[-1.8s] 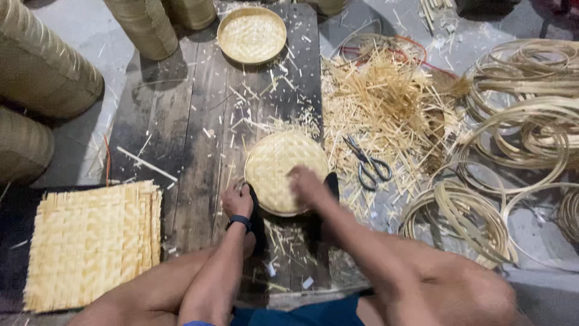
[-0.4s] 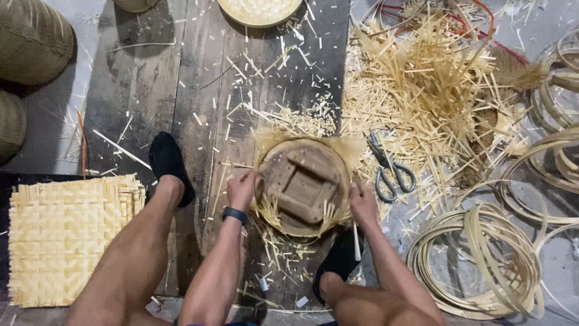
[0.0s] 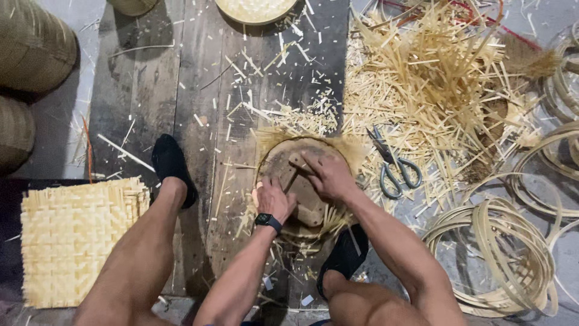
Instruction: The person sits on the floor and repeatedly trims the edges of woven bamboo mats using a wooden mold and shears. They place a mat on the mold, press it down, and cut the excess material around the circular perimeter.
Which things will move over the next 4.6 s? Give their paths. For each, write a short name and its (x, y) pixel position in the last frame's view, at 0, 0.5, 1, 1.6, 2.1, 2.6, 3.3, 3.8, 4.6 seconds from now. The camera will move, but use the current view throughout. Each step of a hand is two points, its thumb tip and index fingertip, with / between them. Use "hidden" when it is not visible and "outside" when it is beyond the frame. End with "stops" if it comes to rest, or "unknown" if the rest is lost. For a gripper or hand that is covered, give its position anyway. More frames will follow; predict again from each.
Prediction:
metal shears: (392, 162) (392, 162) (385, 183) (363, 199) (366, 189) (369, 187) (350, 167) (352, 169) (363, 182)
left hand: (290, 195)/(274, 177) (317, 189)/(293, 171) (330, 200)/(320, 169) (330, 199)/(321, 170) (324, 206)/(324, 175) (316, 215)/(329, 186) (311, 219)/(328, 198) (327, 217)/(312, 184) (300, 221)/(315, 197)
right hand: (310, 177)/(303, 151) (356, 173)/(364, 163) (382, 205)/(391, 200) (361, 208)/(373, 207) (363, 196)/(377, 196) (361, 196)/(382, 192) (351, 178)/(367, 168) (353, 180)/(367, 166) (361, 189)/(373, 174)

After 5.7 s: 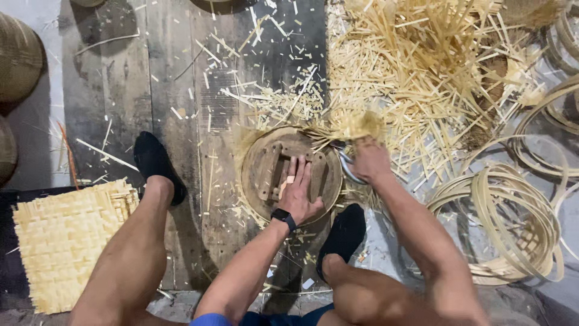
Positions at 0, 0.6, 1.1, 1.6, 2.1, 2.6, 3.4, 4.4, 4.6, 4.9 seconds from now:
round wooden mold: (290, 175) (291, 176) (287, 174) (290, 176) (293, 176) (293, 176) (292, 179) (293, 181) (293, 181) (299, 183)
metal shears: (342, 150) (341, 148) (337, 146) (340, 148) (346, 154) (354, 157) (350, 152) (394, 137) stops
left hand: (319, 200)/(307, 162) (303, 213)/(311, 175) (330, 183)/(297, 158) (327, 198)/(304, 166) (321, 210)/(309, 172) (308, 219)/(310, 179) (288, 222)/(306, 191) (303, 145)/(306, 139) (313, 136)/(309, 132) (317, 136)/(312, 129)
right hand: (345, 158)/(359, 137) (347, 155)/(359, 147) (350, 155)/(357, 144) (351, 158)/(361, 152) (357, 163)/(366, 159) (357, 167)/(370, 163) (353, 167)/(366, 142) (387, 158)/(403, 147) (346, 168)/(352, 166) (338, 171)/(341, 174)

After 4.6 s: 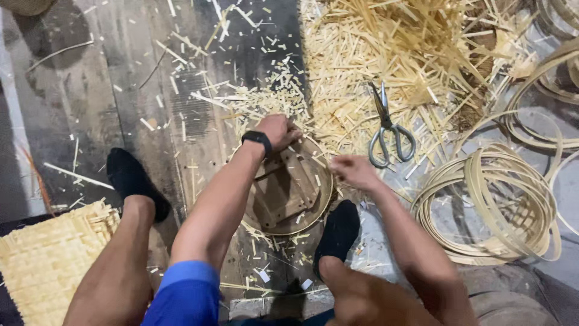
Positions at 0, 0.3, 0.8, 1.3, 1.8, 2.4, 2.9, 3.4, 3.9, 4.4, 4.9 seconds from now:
round wooden mold: (283, 184) (287, 185) (279, 180) (276, 180) (284, 160) (282, 159) (282, 150) (306, 174) (323, 190) (329, 191) (278, 152)
round woven bamboo tray: (283, 185) (287, 185) (280, 180) (276, 181) (283, 161) (280, 161) (256, 147) (247, 144) (237, 141) (185, 12) outside
left hand: (298, 135)/(293, 130) (302, 134)/(296, 127) (244, 151)/(234, 151) (233, 158)/(228, 167) (245, 180)/(242, 186) (271, 206)/(270, 209) (253, 183)/(240, 178) (219, 148)/(224, 140) (212, 176)/(220, 176) (221, 96)/(215, 88) (115, 216)/(95, 205)
right hand: (336, 164)/(341, 161) (327, 167)/(331, 169) (325, 182)/(327, 184) (324, 183)/(327, 182) (335, 165)/(338, 159) (331, 178)/(334, 180) (270, 171)/(283, 152) (336, 171)/(319, 156) (356, 185)/(340, 175) (367, 185)/(353, 173) (331, 156)/(320, 144)

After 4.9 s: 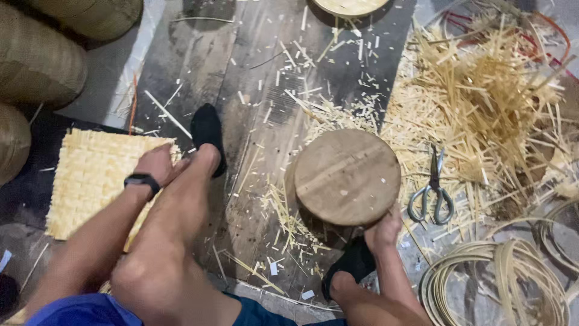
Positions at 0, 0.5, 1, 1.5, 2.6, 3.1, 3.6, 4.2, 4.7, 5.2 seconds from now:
round wooden mold: (346, 177) (330, 170) (330, 170) (330, 170) (330, 170) (330, 170) (330, 170) (330, 170) (330, 170) hidden
bunch of square woven bamboo mats: (107, 186) (112, 171) (108, 175) (118, 127) (145, 134) (152, 135) stops
square woven bamboo mat: hidden hidden hidden hidden (132, 127) (118, 48) (334, 169) (333, 169) (366, 195) (336, 168)
left hand: (184, 163)/(172, 146) (178, 191)/(148, 177) (167, 196)/(145, 183) (134, 164)/(145, 180) (174, 170)/(168, 164) (115, 97)/(106, 94) (322, 229)/(327, 218) (286, 160)/(276, 161) (337, 226)/(340, 222) (289, 162)/(279, 157)
right hand: (390, 203)/(382, 188) (335, 229)/(331, 230) (345, 229)/(341, 230) (346, 224)/(343, 226) (346, 228)/(343, 226) (355, 218)/(352, 217) (380, 201)/(385, 203) (342, 199)/(361, 176) (328, 207)/(338, 181) (326, 205)/(338, 179)

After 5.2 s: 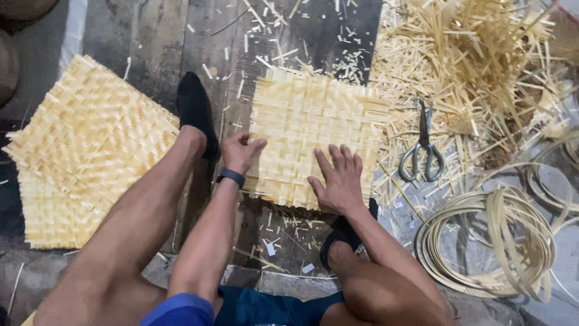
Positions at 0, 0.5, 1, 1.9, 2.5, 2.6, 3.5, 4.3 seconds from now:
thin bamboo hoop: hidden hidden (539, 260) outside (345, 154) (340, 162) (335, 138) (311, 143)
left hand: (263, 142)/(252, 138) (280, 141)/(261, 123) (403, 316)/(407, 296) (324, 155)/(331, 158) (257, 111)/(262, 134) (250, 110)/(255, 135) (240, 111)/(249, 134) (257, 136)/(253, 128)
right hand: (310, 180)/(318, 151) (469, 197)/(498, 190) (520, 262)/(528, 263) outside (424, 236)/(446, 176) (421, 198)/(450, 142) (441, 135)/(410, 153) (363, 152)/(368, 144)

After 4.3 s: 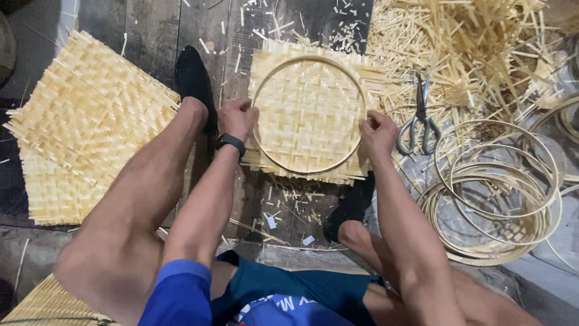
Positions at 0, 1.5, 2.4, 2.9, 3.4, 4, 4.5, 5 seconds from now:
square woven bamboo mat: (309, 111) (309, 111) (319, 104) (319, 106) (315, 117) (313, 124) (313, 121) (310, 129)
thin bamboo hoop: (309, 114) (312, 112) (320, 112) (321, 113) (315, 118) (312, 125) (314, 123) (312, 130)
left hand: (254, 108)/(250, 99) (259, 112)/(254, 109) (321, 57)/(319, 51) (321, 51)/(318, 47) (316, 57)/(304, 69) (314, 64)/(302, 70) (270, 79)/(262, 83) (268, 92)/(268, 101)
right hand: (363, 121)/(368, 113) (366, 119)/(370, 117) (289, 168)/(290, 136) (297, 171)/(294, 142) (335, 60)/(339, 74) (361, 78)/(358, 92) (287, 58)/(299, 70) (276, 76)/(301, 87)

